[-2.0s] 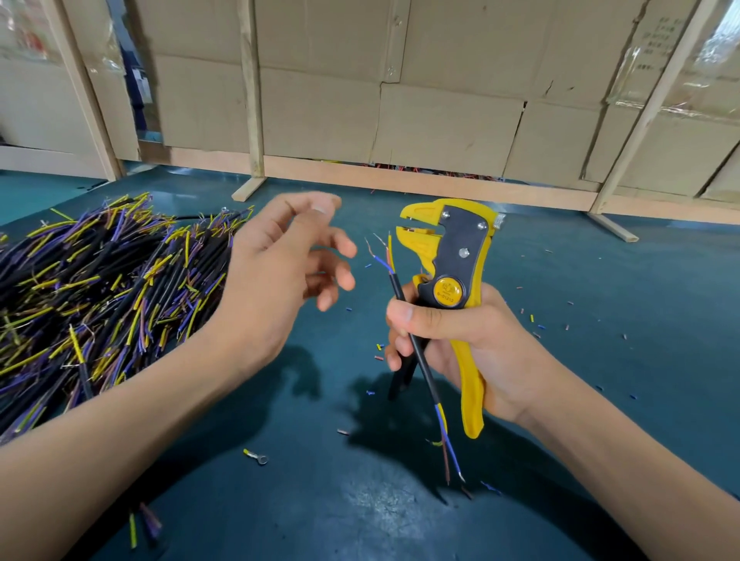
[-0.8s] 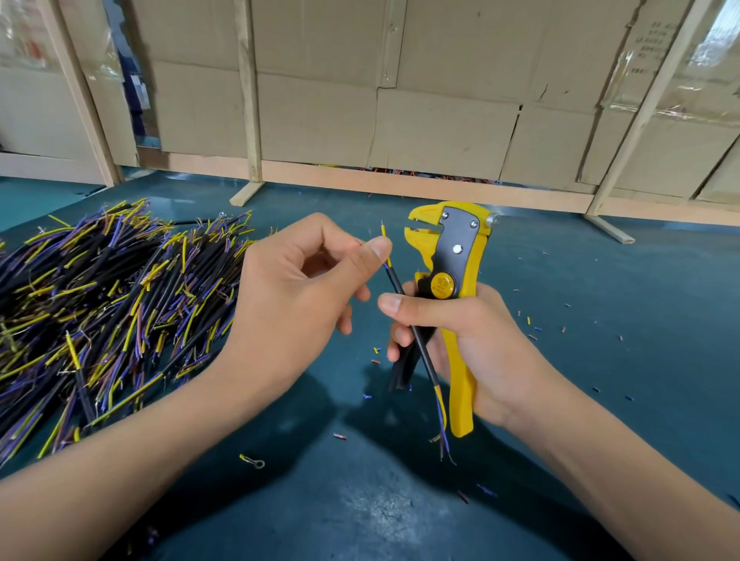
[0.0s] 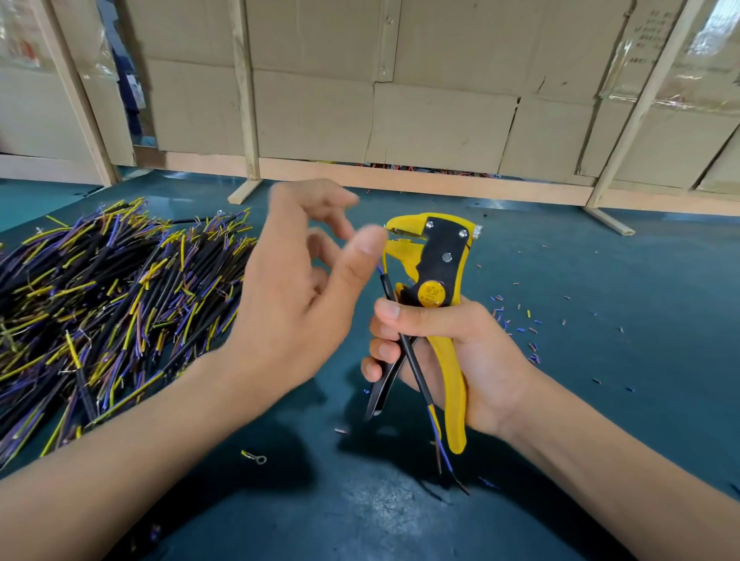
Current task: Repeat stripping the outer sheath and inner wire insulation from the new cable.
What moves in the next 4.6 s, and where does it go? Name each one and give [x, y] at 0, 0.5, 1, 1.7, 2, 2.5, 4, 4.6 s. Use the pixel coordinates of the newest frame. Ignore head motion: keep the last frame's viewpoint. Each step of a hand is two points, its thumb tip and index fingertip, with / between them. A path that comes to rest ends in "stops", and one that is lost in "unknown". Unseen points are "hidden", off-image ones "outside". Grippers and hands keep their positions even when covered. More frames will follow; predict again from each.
yellow and black wire stripper: [431, 294] [434, 294] [428, 299] [447, 288] [442, 291] [438, 294] [422, 276] [427, 290]
short black three-core cable: [409, 349] [415, 352] [417, 361] [418, 342] [408, 344] [405, 346] [316, 218] [337, 229]
left hand: [370, 229]/[350, 216] [362, 245]/[369, 257] [361, 250]/[360, 260] [391, 260]/[382, 247] [392, 267]/[381, 254] [399, 275]/[392, 266] [326, 215]/[330, 187] [341, 223]/[338, 198]
right hand: [367, 313]/[395, 325] [375, 310]/[374, 310] [371, 314]/[373, 325] [388, 290]/[397, 302] [381, 296]/[377, 301] [380, 300]/[383, 295] [381, 304]/[360, 328] [374, 333]/[377, 338]

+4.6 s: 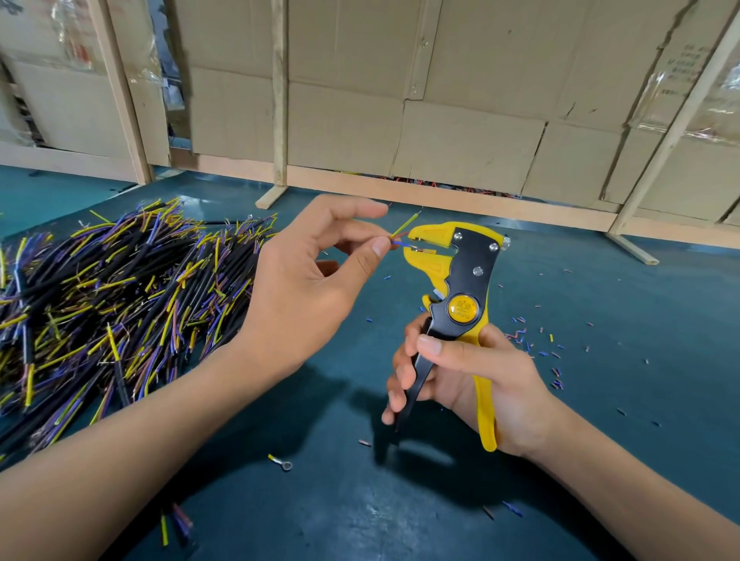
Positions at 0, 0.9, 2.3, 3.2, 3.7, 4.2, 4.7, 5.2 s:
yellow and black wire stripper: [462, 309] [464, 311] [467, 311] [473, 306] [468, 310] [503, 283] [506, 287] [509, 296]
short black three-core cable: [376, 243] [382, 242] [385, 245] [376, 255] [389, 247] [373, 295] [376, 305] [400, 303]
left hand: [380, 238]/[379, 213] [398, 239]/[384, 207] [403, 237]/[400, 237] [395, 253]/[405, 241] [394, 254]/[404, 230] [413, 288]/[418, 256] [417, 301]/[425, 268] [407, 309]/[405, 274]
right hand: [409, 348]/[408, 353] [410, 346]/[411, 361] [403, 344]/[415, 374] [415, 347]/[428, 368] [412, 345]/[414, 359] [441, 294]/[423, 306] [438, 298]/[429, 307] [446, 321]/[440, 329]

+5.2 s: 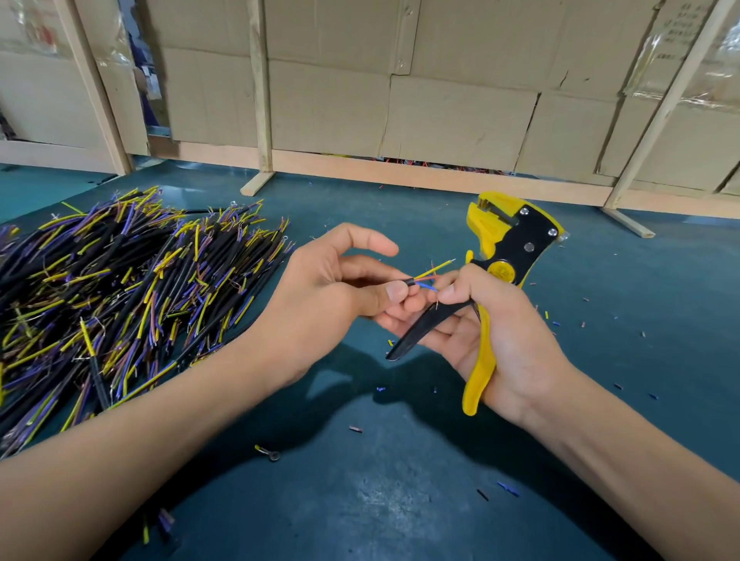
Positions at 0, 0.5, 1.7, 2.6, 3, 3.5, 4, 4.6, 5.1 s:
yellow and black wire stripper: [501, 272] [504, 262] [492, 266] [467, 288] [467, 291] [471, 288] [466, 292] [464, 294] [462, 298]
short black three-core cable: [387, 285] [373, 258] [380, 285] [330, 240] [323, 247] [327, 243] [323, 240] [353, 229] [337, 245]
left hand: [396, 290]/[392, 254] [389, 264]/[391, 241] [394, 273]/[402, 267] [365, 226]/[369, 216] [371, 228]/[377, 213] [368, 226]/[373, 215] [364, 226]/[371, 221] [359, 228]/[365, 228] [366, 241]/[370, 256]
right hand: [436, 301]/[429, 309] [434, 273]/[436, 294] [430, 279]/[434, 297] [408, 316]/[407, 339] [407, 319]/[401, 339] [412, 315]/[405, 337] [405, 322]/[402, 338] [407, 320]/[401, 336] [406, 328]/[402, 349]

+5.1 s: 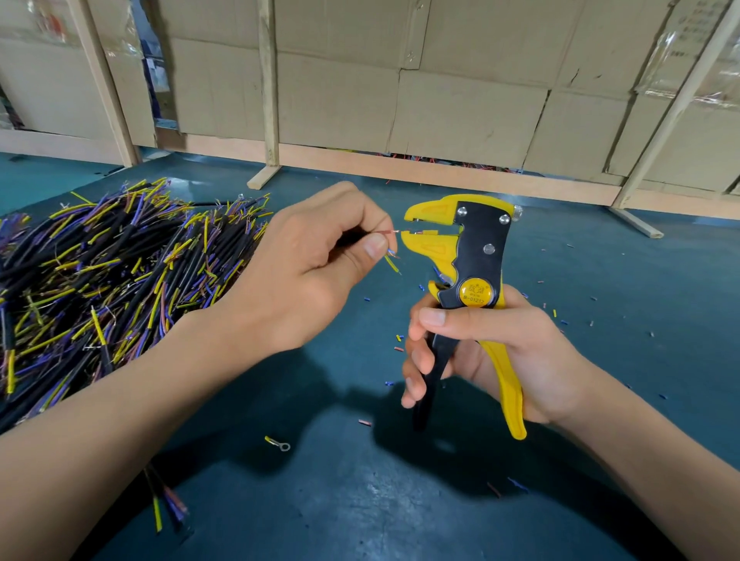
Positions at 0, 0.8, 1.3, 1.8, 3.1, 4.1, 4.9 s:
yellow and black wire stripper: [475, 293] [487, 290] [483, 288] [479, 285] [489, 294] [488, 281] [497, 274]
short black three-core cable: [349, 237] [346, 247] [356, 248] [362, 243] [406, 234] [406, 232] [386, 224]
left hand: [379, 234]/[382, 249] [395, 244]/[395, 244] [403, 251]/[384, 234] [386, 241]/[386, 239] [395, 231]/[390, 228] [391, 231]/[388, 229] [345, 225]/[384, 205]
right hand: [419, 322]/[414, 343] [435, 326]/[440, 344] [433, 326]/[438, 344] [420, 321]/[433, 341] [423, 332]/[454, 350] [432, 335]/[461, 350] [465, 303]/[497, 328]

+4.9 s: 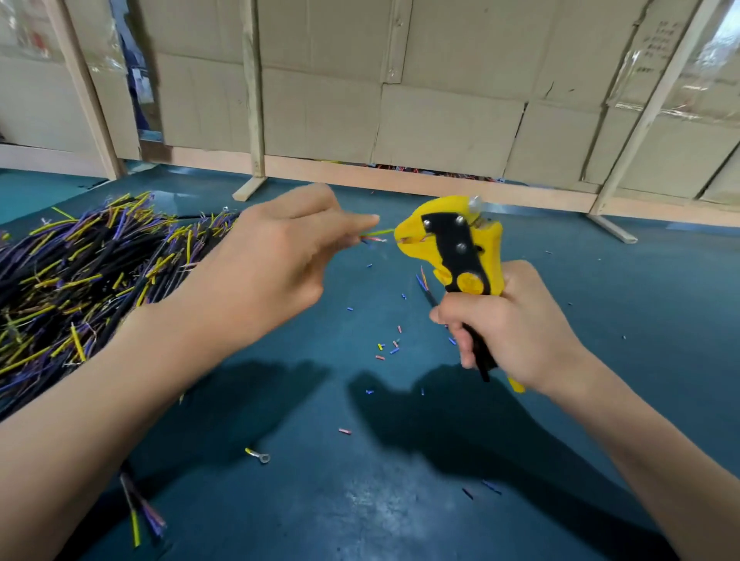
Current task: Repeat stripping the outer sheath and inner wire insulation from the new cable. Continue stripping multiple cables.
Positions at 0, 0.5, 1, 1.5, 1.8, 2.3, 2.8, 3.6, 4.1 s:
yellow and black wire stripper: [469, 283] [567, 248] [511, 273] [477, 300] [479, 295] [503, 263] [472, 274] [477, 276] [469, 281]
short black three-core cable: [363, 237] [407, 293] [454, 328] [447, 309] [455, 307] [468, 313] hidden hidden hidden
short black three-core cable: [434, 303] [434, 303] [434, 303] [433, 310] [445, 306] [458, 311] hidden hidden hidden
short black three-core cable: hidden hidden hidden [329, 269] [336, 273] [340, 279] [358, 294] [349, 287] [338, 288]
left hand: [324, 238]/[360, 219] [425, 246]/[416, 239] [278, 287]/[270, 298] [351, 253]/[373, 253] [358, 267]/[369, 262] [361, 274]/[378, 263] [386, 286]/[404, 281] [380, 282]/[398, 275] [380, 271]/[387, 260]
right hand: [440, 312]/[470, 335] [546, 263]/[557, 285] [488, 269]/[516, 297] [473, 310]/[479, 300] [481, 309]/[484, 294] [472, 260]/[492, 280] [418, 280]/[420, 287] [421, 290]/[414, 292] [412, 292]/[409, 296]

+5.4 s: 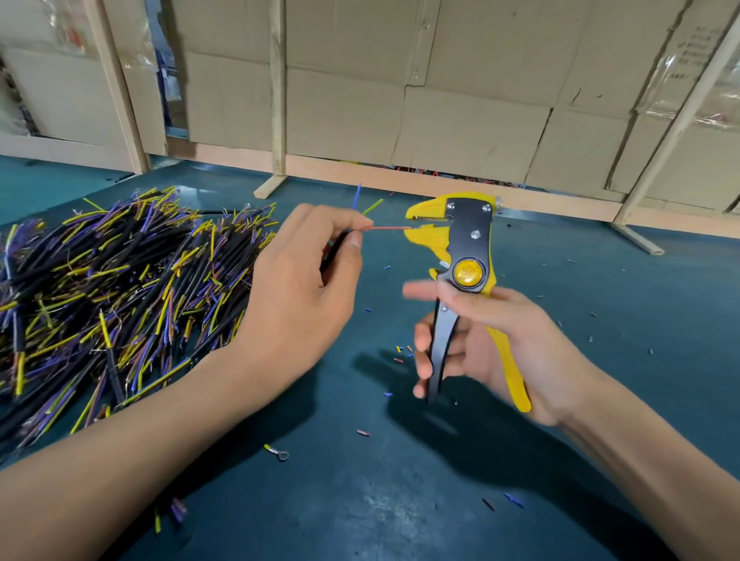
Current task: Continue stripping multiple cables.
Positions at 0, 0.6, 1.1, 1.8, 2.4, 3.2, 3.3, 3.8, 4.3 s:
yellow and black wire stripper: [468, 273] [473, 288] stops
short black three-core cable: [332, 252] [343, 256] [345, 255] [362, 234] [362, 237] [365, 235] [365, 234] [334, 257] [335, 246]
left hand: [346, 233]/[360, 221] [362, 235]/[379, 223] [363, 234]/[382, 219] [356, 237]/[388, 213] [351, 244]/[392, 214] [352, 249]/[399, 217] [354, 249]/[399, 213] [356, 247]/[370, 220] [358, 230]/[367, 220]
right hand: [433, 292]/[401, 291] [422, 341]/[428, 347] [420, 347]/[430, 349] [421, 343]/[431, 351] [424, 342]/[433, 353] [423, 340]/[449, 359] [417, 340]/[438, 361] [421, 334]/[426, 345] [420, 337]/[425, 347]

